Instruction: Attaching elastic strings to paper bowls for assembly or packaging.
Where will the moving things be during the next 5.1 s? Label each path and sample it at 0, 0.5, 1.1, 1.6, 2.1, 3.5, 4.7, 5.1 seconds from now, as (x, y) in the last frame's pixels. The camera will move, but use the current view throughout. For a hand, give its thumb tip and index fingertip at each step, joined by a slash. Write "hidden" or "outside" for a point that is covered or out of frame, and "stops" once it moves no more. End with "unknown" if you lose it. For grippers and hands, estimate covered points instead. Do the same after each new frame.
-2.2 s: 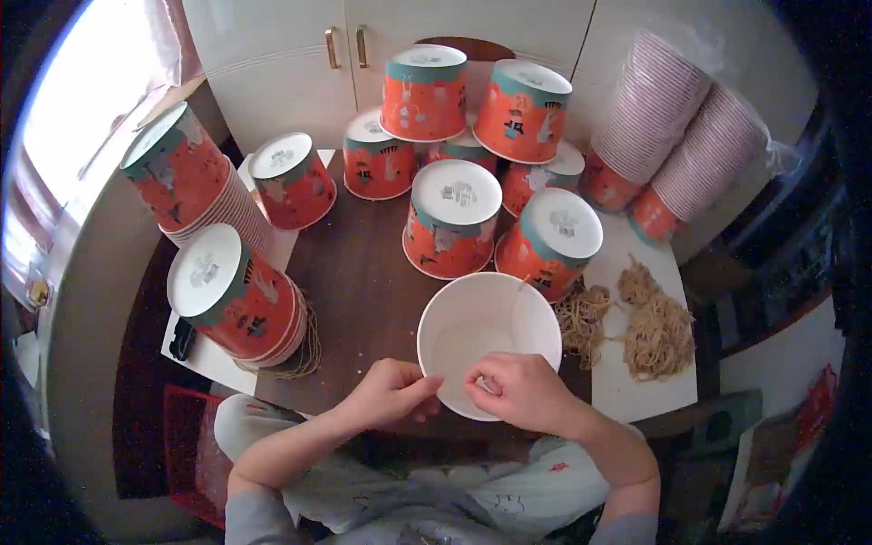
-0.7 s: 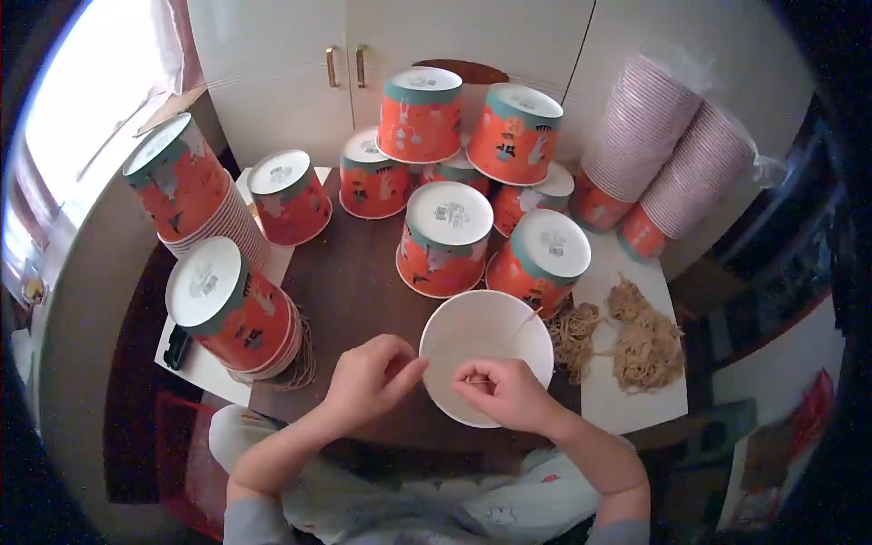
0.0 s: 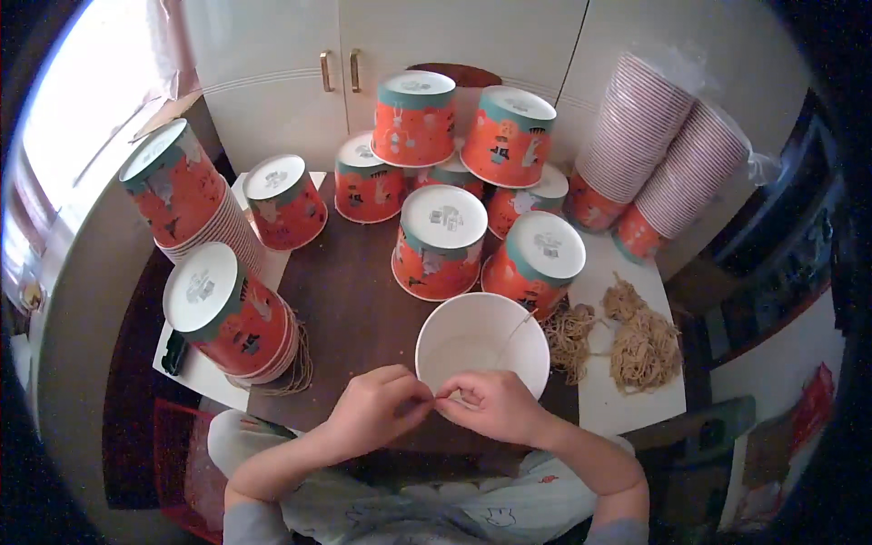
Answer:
orange and teal paper bowl: (482, 352) (482, 355) (480, 369) (479, 371) (479, 364) (487, 371) stops
tan elastic string: (499, 357) (497, 353) (486, 373) (485, 374) (494, 365) (455, 404) (442, 405) (444, 405)
left hand: (427, 407)/(424, 398) (422, 387)/(406, 388) (419, 405)/(418, 403) (417, 407)/(418, 404) (421, 402)/(416, 402) (430, 427)/(419, 413) (426, 398)/(433, 398) (435, 416)/(439, 409)
right hand: (441, 403)/(444, 392) (447, 394)/(449, 385) (437, 418)/(439, 412) (435, 423)/(438, 416) (438, 414)/(437, 407) (437, 417)/(433, 407) (474, 418)/(459, 418) (467, 405)/(451, 405)

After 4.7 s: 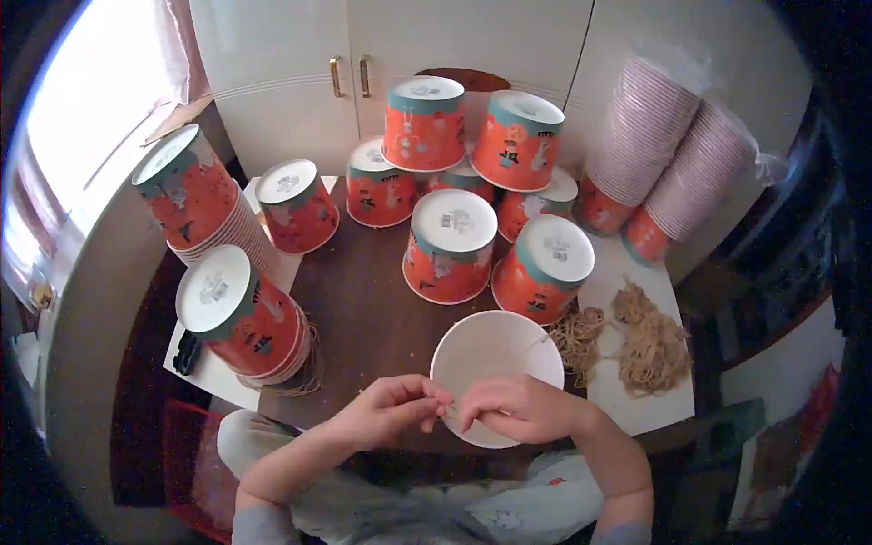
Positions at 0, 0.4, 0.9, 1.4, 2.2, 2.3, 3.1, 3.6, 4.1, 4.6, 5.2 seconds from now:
tan elastic string: (452, 406) (454, 405) (448, 414) (441, 424) (443, 414) stops
left hand: (436, 398)/(443, 399) (445, 416)/(449, 410) (436, 408)/(437, 404) (436, 413)/(431, 406) (435, 422)/(425, 408) (438, 425)/(428, 412) (431, 419)/(432, 406) (432, 417)/(434, 403) (435, 415)/(435, 406) (434, 409)/(440, 412) (430, 410)/(440, 405)
right hand: (484, 418)/(469, 418) (476, 406)/(460, 405) (466, 411)/(472, 404) (443, 437)/(451, 421) (447, 412)/(457, 392) (447, 412)/(457, 392) (447, 411)/(458, 391) (445, 414)/(456, 396) (446, 414)/(458, 400) (449, 412)/(456, 400) (448, 415)/(447, 406)

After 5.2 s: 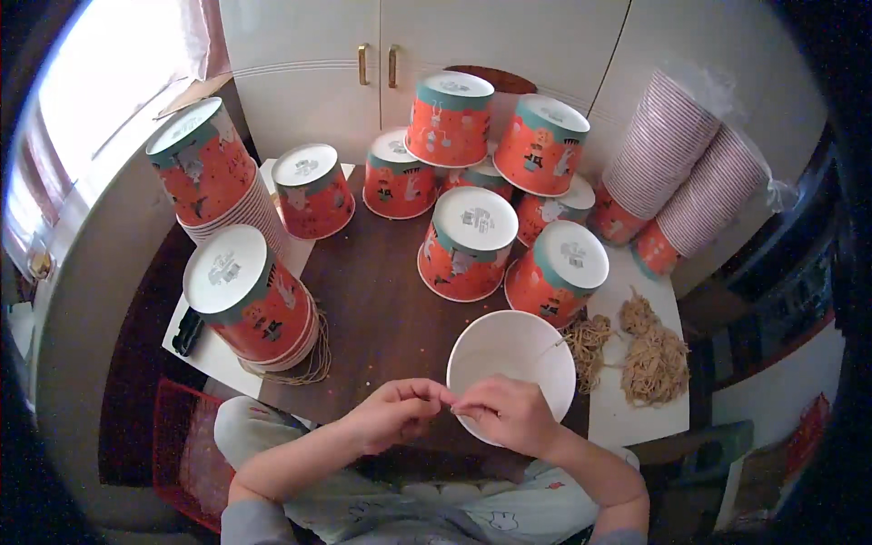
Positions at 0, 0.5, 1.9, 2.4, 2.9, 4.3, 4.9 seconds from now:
orange and teal paper bowl: (511, 371) (511, 371) (511, 371) (511, 371) (511, 371) (511, 371) (514, 390)
tan elastic string: (451, 406) (453, 409) (451, 405) (448, 404) (451, 413) (469, 416) (473, 434)
left hand: (441, 408)/(451, 403) (448, 416)/(446, 408) (444, 408)/(443, 401) (439, 401)/(435, 399) (439, 414)/(441, 398) (447, 429)/(450, 416) (440, 396)/(436, 390)
right hand: (459, 413)/(460, 404) (464, 406)/(464, 399) (459, 409)/(458, 402) (459, 415)/(459, 408) (462, 415)/(460, 411) (489, 417)/(489, 395) (495, 439)/(493, 422)

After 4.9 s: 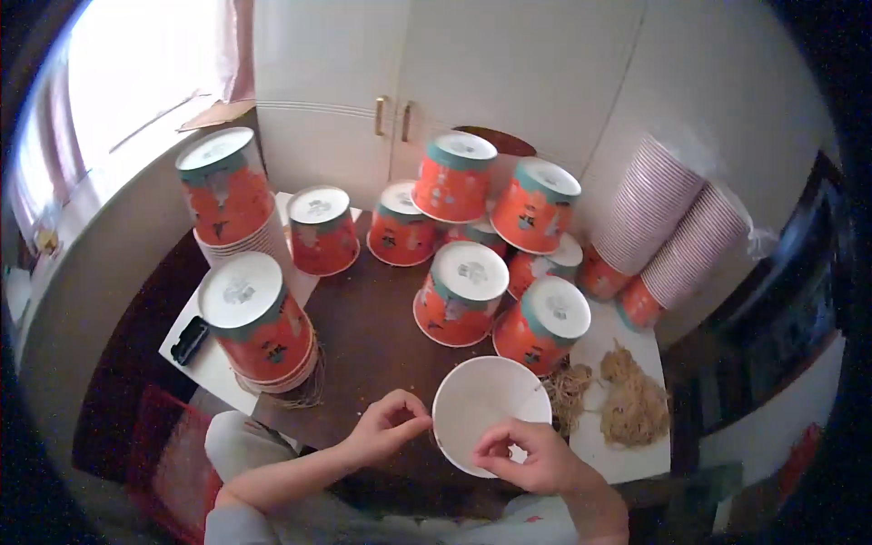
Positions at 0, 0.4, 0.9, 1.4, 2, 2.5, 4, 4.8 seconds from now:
orange and teal paper bowl: (490, 413) (492, 424) (230, 251) (251, 283) (242, 317) (245, 319) (257, 325) (249, 322)
tan elastic string: (454, 459) (450, 483) (289, 405) (272, 394) (281, 403) (291, 402) (302, 394) hidden
left hand: (425, 425)/(421, 420) (445, 432)/(436, 441) (221, 342)/(209, 348) (212, 325)/(206, 326) (233, 346)/(222, 312) (243, 332)/(232, 325) (250, 349)/(248, 338) (392, 470)/(445, 488)
right hand: (474, 461)/(473, 446) (453, 516)/(448, 504) (335, 462)/(311, 447) (293, 422)/(284, 409) (309, 450)/(299, 433) (314, 362)/(321, 351) (312, 398)/(310, 384) (426, 458)/(419, 441)

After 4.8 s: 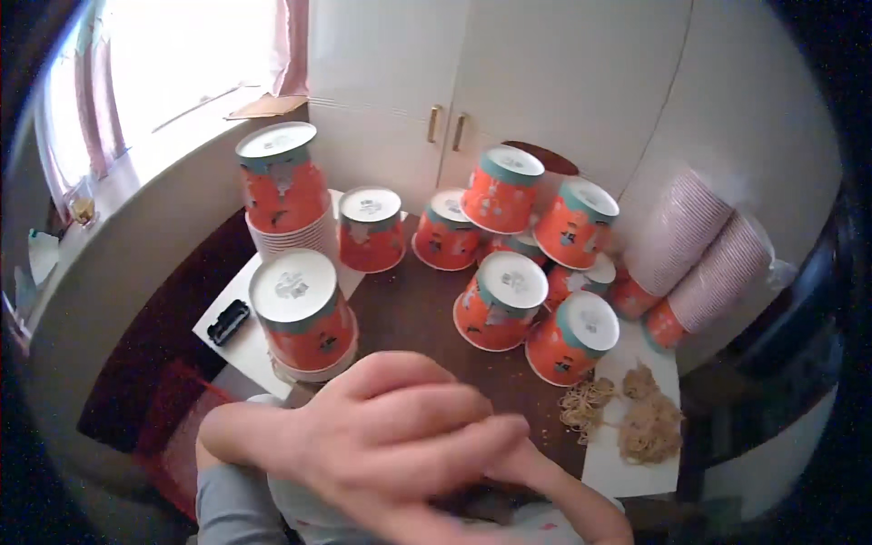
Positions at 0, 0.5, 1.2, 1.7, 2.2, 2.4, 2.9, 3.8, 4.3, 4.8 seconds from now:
orange and teal paper bowl: (500, 301) (515, 301) (487, 385) (500, 400) (494, 417) (494, 413) (502, 415) (501, 462) (507, 468) (508, 459)
left hand: (467, 443)/(522, 453) (508, 378)/(529, 363) (452, 337)/(450, 339) (444, 368)/(451, 374) (451, 361)/(464, 369) (447, 362)/(460, 361) (459, 402)/(467, 371) (502, 463)/(517, 448) (509, 469)/(532, 455) (506, 467)/(521, 454)
right hand: (459, 454)/(455, 437) (538, 439)/(541, 429) (554, 414)/(565, 394) (573, 393)/(572, 407) (565, 403)/(577, 422) (564, 399)/(576, 415) (564, 382)/(563, 387) (532, 444)/(539, 441) stops

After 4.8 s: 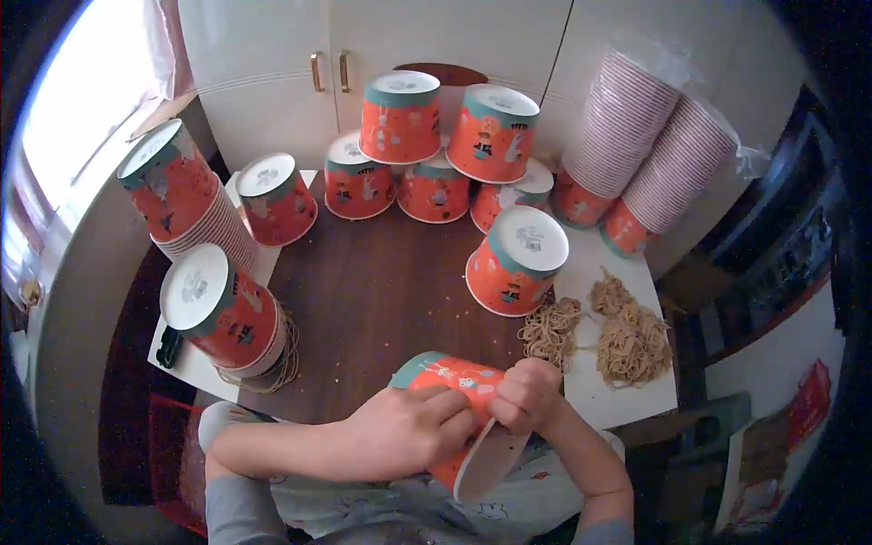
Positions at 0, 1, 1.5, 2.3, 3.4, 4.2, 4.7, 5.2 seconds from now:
orange and teal paper bowl: (461, 421) (456, 416) (449, 383) (448, 366) (422, 419) (422, 419) (422, 419) (429, 422)
tan elastic string: hidden hidden hidden (547, 335) (447, 356) (409, 384) (389, 389) (377, 391)
left hand: (447, 440)/(461, 422) (450, 380)/(450, 367) (389, 280)/(380, 281) (385, 353)/(392, 317) (394, 349)/(397, 321) (400, 389)/(400, 383) (364, 387)/(365, 380) (362, 396)/(369, 386)
right hand: (485, 404)/(487, 405) (479, 387)/(491, 377) (490, 330)/(501, 330) (543, 336)/(548, 335) (458, 358)/(460, 353) (422, 390)/(425, 376) (395, 399)/(397, 394) (384, 394)/(386, 390)

